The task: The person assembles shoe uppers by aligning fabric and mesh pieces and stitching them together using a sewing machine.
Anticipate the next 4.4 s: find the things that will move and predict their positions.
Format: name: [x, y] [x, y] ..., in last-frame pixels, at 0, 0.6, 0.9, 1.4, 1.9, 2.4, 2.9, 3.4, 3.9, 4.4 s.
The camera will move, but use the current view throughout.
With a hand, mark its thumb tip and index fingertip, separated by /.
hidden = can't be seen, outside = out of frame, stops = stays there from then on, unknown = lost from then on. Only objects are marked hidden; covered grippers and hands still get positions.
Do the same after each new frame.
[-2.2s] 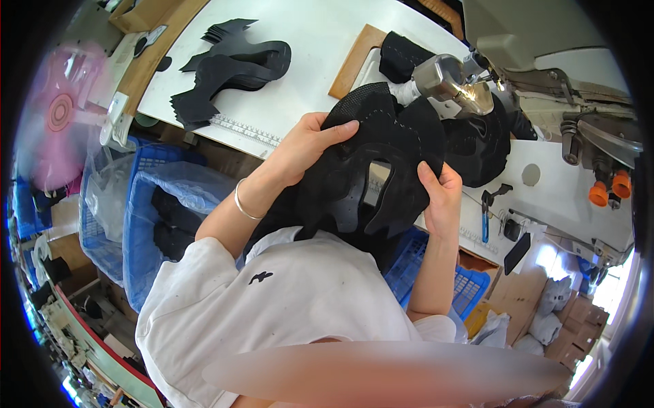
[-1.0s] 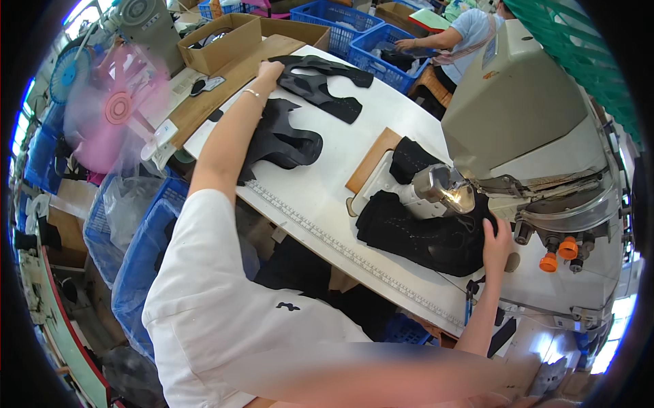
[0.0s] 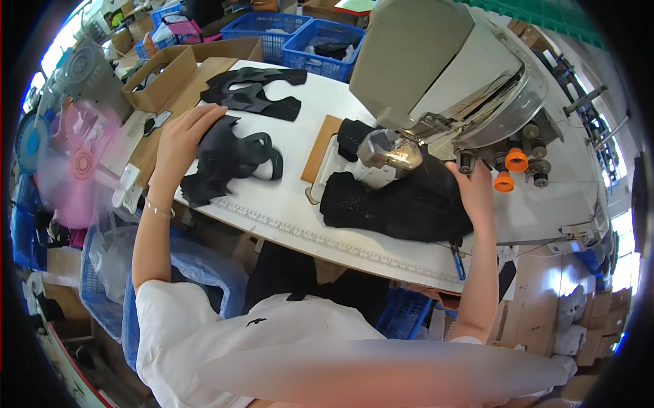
dark grey cut-out shoe overlay: [227, 155] [372, 241] [407, 210] [405, 206] [408, 208] [411, 208] [413, 205] [410, 190] [407, 186] [404, 186]
black mesh shoe panel: [424, 199] [398, 193] [397, 187] [396, 183] [403, 184] [411, 182] [412, 175] [414, 166] stops
left hand: [207, 130]/[220, 108] [331, 218]/[345, 206] [373, 200]/[389, 192] [374, 193]/[392, 179] [377, 194]/[393, 177] [391, 190]/[396, 166] [394, 186]/[395, 166] [387, 177]/[393, 167] [381, 170]/[376, 148] [379, 165]/[375, 150]
right hand: [453, 165]/[461, 167] [422, 177]/[428, 174] [429, 174]/[433, 175] [431, 177]/[440, 174] [433, 175]/[440, 169] [431, 170]/[434, 162] [440, 158]/[443, 151] [448, 201]/[454, 191] [413, 199]/[418, 197] [411, 198]/[419, 201]

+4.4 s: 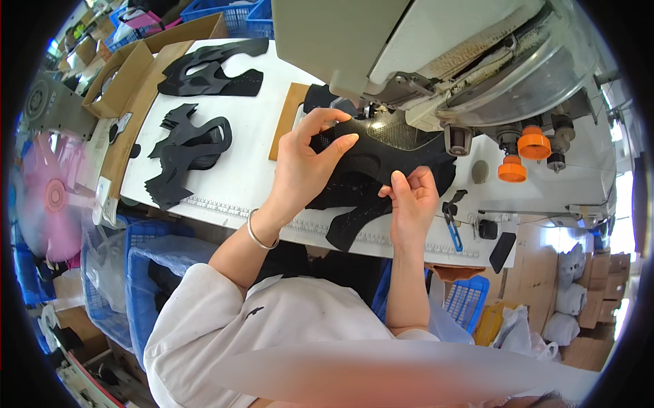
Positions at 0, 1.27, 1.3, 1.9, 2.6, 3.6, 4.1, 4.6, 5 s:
dark grey cut-out shoe overlay: [380, 163] [370, 146] [370, 146] [363, 154] [359, 185] [367, 204] [366, 200] [368, 199] [369, 191]
black mesh shoe panel: [393, 138] [371, 150] [371, 150] [381, 142] [377, 151] [381, 163] [381, 158] stops
left hand: [350, 138]/[344, 120] [390, 174]/[390, 149] [390, 173]/[392, 148] [375, 172]/[382, 149] [338, 143]/[345, 134] [352, 182]/[368, 176] [355, 182]/[374, 175] [350, 167]/[365, 158] [343, 164]/[359, 161]
right hand: [394, 172]/[404, 175] [414, 163]/[422, 145] [415, 163]/[423, 146] [428, 137]/[435, 127] [407, 142]/[408, 138] [393, 195]/[391, 190] stops

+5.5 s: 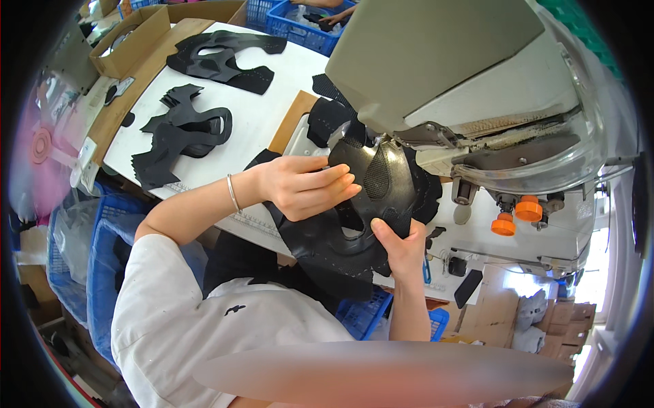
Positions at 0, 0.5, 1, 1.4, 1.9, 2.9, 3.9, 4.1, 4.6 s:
dark grey cut-out shoe overlay: [353, 214] [361, 208] [363, 200] [363, 199] [356, 189] [347, 159] [336, 125] stops
black mesh shoe panel: [376, 178] [382, 175] [383, 171] [384, 172] [387, 170] [383, 167] [369, 175] [371, 176] [374, 171]
left hand: [338, 183]/[354, 182] [346, 178]/[362, 176] [347, 167]/[361, 165] [349, 169]/[367, 161] [343, 188]/[363, 158] [328, 196]/[345, 177] [333, 164]/[344, 151] [334, 169]/[347, 158] [330, 177]/[345, 162]
right hand: [375, 221]/[374, 222] [386, 213]/[385, 209] [390, 203]/[387, 196] [389, 197]/[392, 183] [378, 192]/[380, 190] [361, 175]/[364, 171] [355, 178]/[352, 180] [357, 179]/[353, 182] [358, 178]/[354, 177]

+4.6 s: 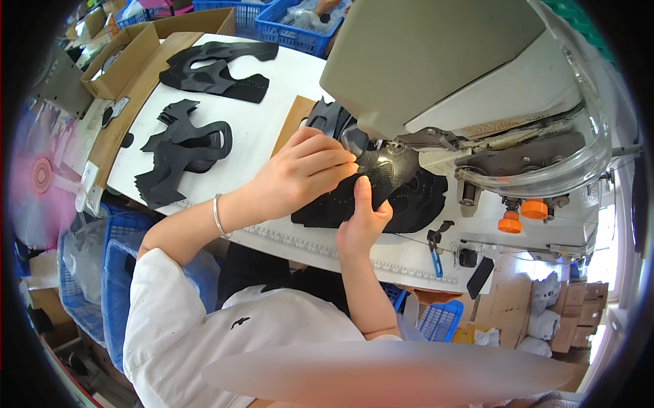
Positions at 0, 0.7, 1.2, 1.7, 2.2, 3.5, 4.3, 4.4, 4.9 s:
dark grey cut-out shoe overlay: [335, 129] [334, 117] [325, 115] [320, 116] [312, 125] [305, 125] [296, 128] [295, 129] [298, 135]
left hand: [335, 183]/[348, 167] [343, 170]/[359, 153] [348, 167]/[363, 150] [348, 173]/[362, 155] [358, 170]/[365, 158] [344, 179]/[361, 160] [339, 182]/[354, 162] [337, 186]/[352, 166] [335, 189]/[350, 170]
right hand: [363, 180]/[358, 180] [373, 172]/[370, 169] [380, 169]/[376, 166] [392, 163]/[387, 165] [401, 150]/[395, 156] [368, 182]/[358, 173] [356, 181]/[348, 173] [359, 180]/[352, 171] [359, 184]/[360, 170]

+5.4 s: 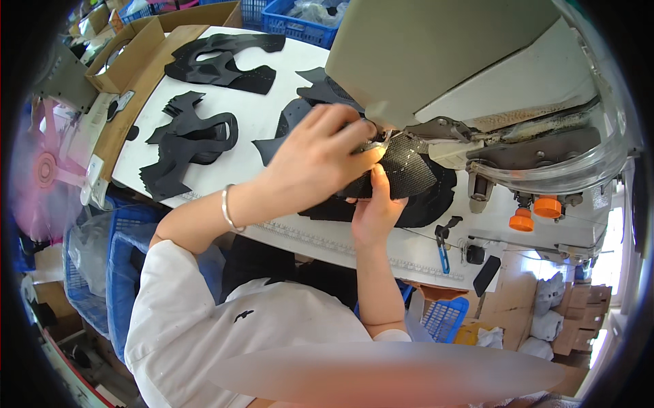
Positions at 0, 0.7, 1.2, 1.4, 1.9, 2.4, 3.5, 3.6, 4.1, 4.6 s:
dark grey cut-out shoe overlay: [302, 117] [319, 102] [324, 96] [321, 99] [321, 100] [323, 111] [359, 147] [362, 150] [377, 173] [373, 176]
black mesh shoe panel: [399, 168] [393, 169] [396, 166] [397, 165] [395, 160] [392, 161] [339, 121] [340, 119] [330, 117] [329, 126]
left hand: [347, 168]/[360, 151] [340, 158]/[355, 150] [337, 160]/[355, 152] [343, 159]/[358, 152] [355, 157]/[365, 148] [363, 157]/[373, 148] [341, 157]/[373, 153] [344, 160]/[372, 154] [350, 166]/[375, 156] [346, 186]/[371, 167]
right hand: [373, 170]/[375, 157] [357, 165]/[351, 159] [355, 165]/[350, 157] [359, 162]/[354, 155] [349, 166]/[339, 177] [367, 171]/[356, 181] [396, 162]/[395, 161] [398, 162]/[397, 163] [405, 157]/[409, 151] [403, 208]/[403, 211]

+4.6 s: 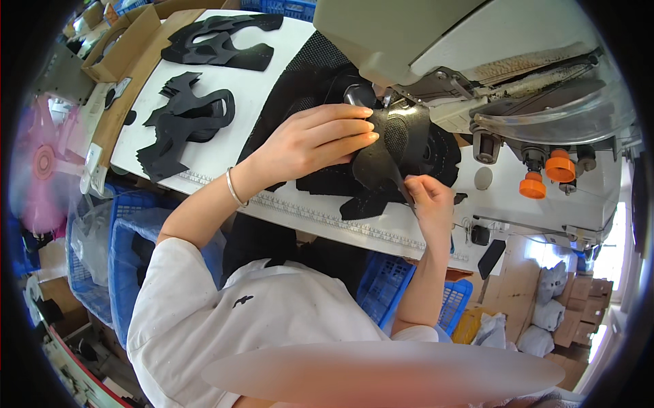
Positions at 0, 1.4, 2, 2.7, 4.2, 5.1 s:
dark grey cut-out shoe overlay: [373, 148] [378, 144] [376, 140] [380, 131] [360, 112] [353, 97]
black mesh shoe panel: [327, 97] [330, 108] [334, 102] [343, 95] [365, 117] [372, 152]
left hand: [345, 157]/[371, 136] [352, 161]/[369, 162] [351, 157]/[364, 160] [357, 140]/[372, 141] [362, 179]/[371, 169] [371, 140]/[381, 132]
right hand: [405, 182]/[405, 186] [411, 163]/[415, 160] [418, 173]/[414, 183] [429, 154]/[426, 156] [397, 146]/[395, 169] [427, 129]/[429, 129]

